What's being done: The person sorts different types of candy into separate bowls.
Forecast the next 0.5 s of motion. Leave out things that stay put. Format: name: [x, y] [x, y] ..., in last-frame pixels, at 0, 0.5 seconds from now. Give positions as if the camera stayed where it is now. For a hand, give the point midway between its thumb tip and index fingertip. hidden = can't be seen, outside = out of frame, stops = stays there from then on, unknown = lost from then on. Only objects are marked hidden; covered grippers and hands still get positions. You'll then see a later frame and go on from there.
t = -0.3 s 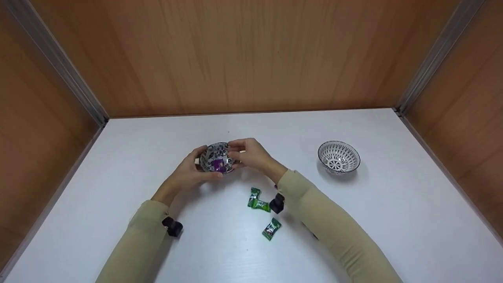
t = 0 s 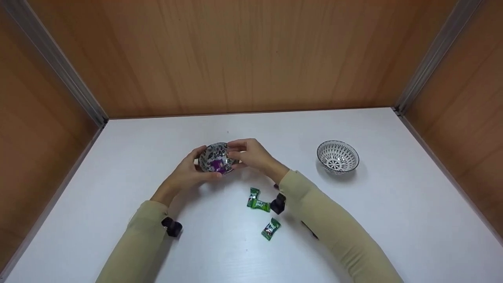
right hand: [224, 151] [237, 149]

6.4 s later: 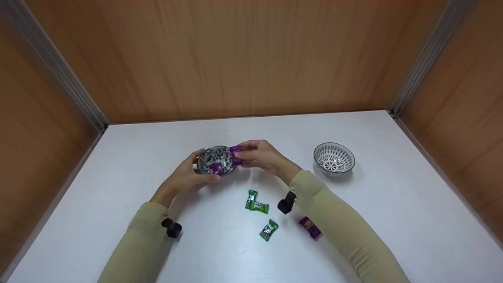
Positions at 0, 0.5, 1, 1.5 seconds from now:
purple wrapped candy: [236, 155] [235, 156] [235, 157] [222, 167]

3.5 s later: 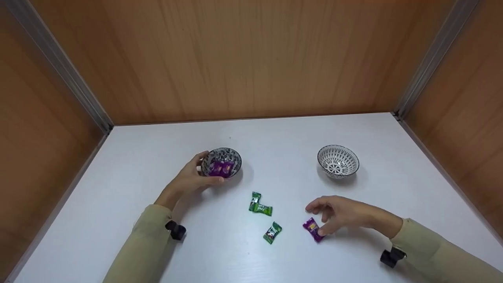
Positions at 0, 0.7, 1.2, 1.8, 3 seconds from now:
purple wrapped candy: [314, 230] [314, 229] [313, 219] [311, 213] [298, 203]
right hand: [309, 221] [312, 227] [311, 220] [308, 212] [293, 202]

